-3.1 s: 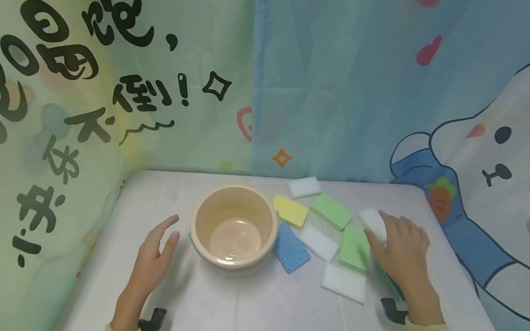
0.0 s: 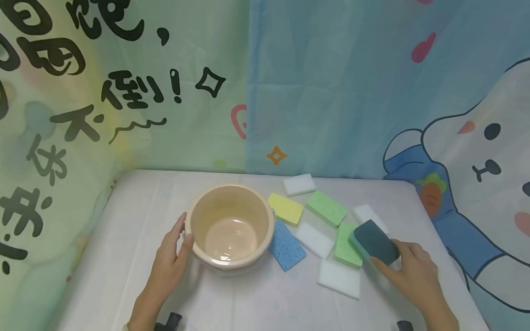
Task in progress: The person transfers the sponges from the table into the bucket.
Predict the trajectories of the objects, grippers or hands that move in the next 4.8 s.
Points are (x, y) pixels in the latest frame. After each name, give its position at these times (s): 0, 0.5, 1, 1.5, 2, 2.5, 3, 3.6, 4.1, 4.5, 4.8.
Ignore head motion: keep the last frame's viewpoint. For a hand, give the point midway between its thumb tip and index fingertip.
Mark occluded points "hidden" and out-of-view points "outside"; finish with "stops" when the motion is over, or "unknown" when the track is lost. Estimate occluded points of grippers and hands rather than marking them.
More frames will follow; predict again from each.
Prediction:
dark teal scouring sponge: (374, 244) (352, 229) (329, 220) (306, 210) (268, 208) (235, 219) (227, 234) (231, 245) stops
right hand: (391, 245) (371, 231) (351, 222) (329, 212) (294, 210) (264, 217) (254, 231) (250, 224) (281, 215) (311, 216) (327, 223)

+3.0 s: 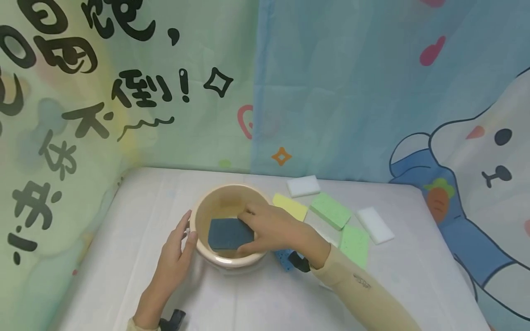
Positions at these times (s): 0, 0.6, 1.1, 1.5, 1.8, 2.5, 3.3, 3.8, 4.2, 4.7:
dark teal scouring sponge: (231, 234) (235, 245) stops
right hand: (258, 231) (254, 224) (285, 215) (315, 218) (332, 225) (341, 232) (337, 240) (337, 240) (339, 238) (337, 231)

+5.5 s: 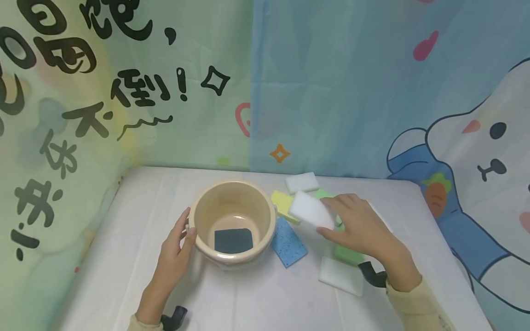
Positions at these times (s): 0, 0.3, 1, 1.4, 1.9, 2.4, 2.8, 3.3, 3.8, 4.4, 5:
white sponge: (312, 211) (300, 206) (248, 204) (235, 208) (235, 220) stops
right hand: (333, 212) (321, 206) (274, 204) (260, 207) (258, 204) (271, 198) (300, 199) (316, 209) (318, 208) (312, 207) (312, 213)

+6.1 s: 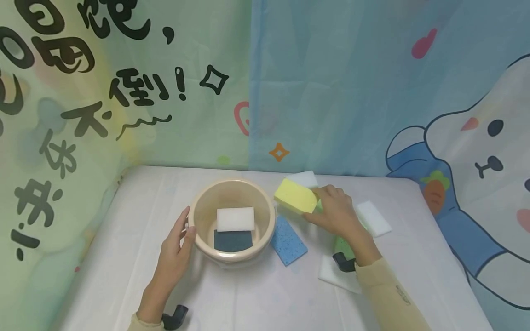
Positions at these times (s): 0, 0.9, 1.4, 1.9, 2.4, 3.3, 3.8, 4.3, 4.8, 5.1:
yellow sponge: (296, 198) (293, 190) (280, 191) (253, 202) (233, 221) (238, 236) stops
right hand: (323, 200) (322, 195) (311, 195) (285, 204) (267, 218) (273, 212) (304, 213) (334, 226) (355, 235) (357, 249)

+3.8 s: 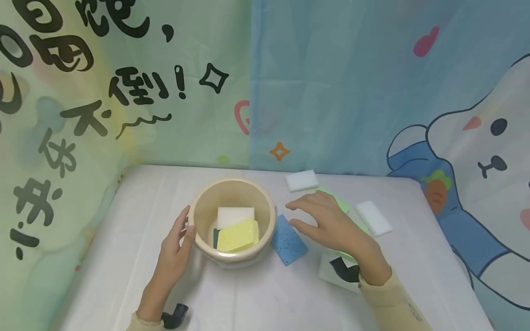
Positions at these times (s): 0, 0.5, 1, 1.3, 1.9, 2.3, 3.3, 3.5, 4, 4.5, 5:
white sponge: (335, 274) (335, 274) (335, 274) (335, 274) (340, 271) (341, 273) (309, 223) (289, 212) (244, 202) (234, 200) (234, 211)
right hand: (305, 213) (334, 226) (356, 235) (358, 249) (359, 267) (361, 270) (333, 223) (316, 213) (273, 201) (263, 198) (260, 198)

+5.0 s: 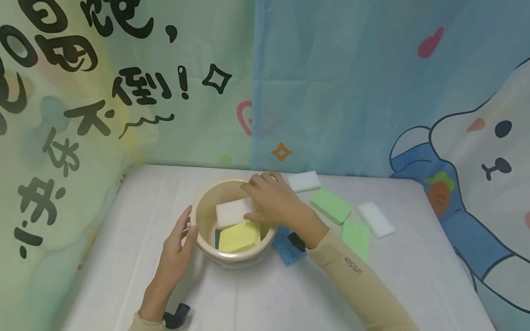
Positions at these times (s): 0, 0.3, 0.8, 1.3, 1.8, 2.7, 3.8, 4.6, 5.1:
green sponge: (331, 205) (331, 205) (331, 205) (331, 205) (331, 205) (329, 203) (324, 199) (295, 194) (246, 207)
right hand: (262, 199) (273, 196) (304, 198) (326, 198) (343, 196) (350, 207) (347, 201) (322, 195) (277, 206)

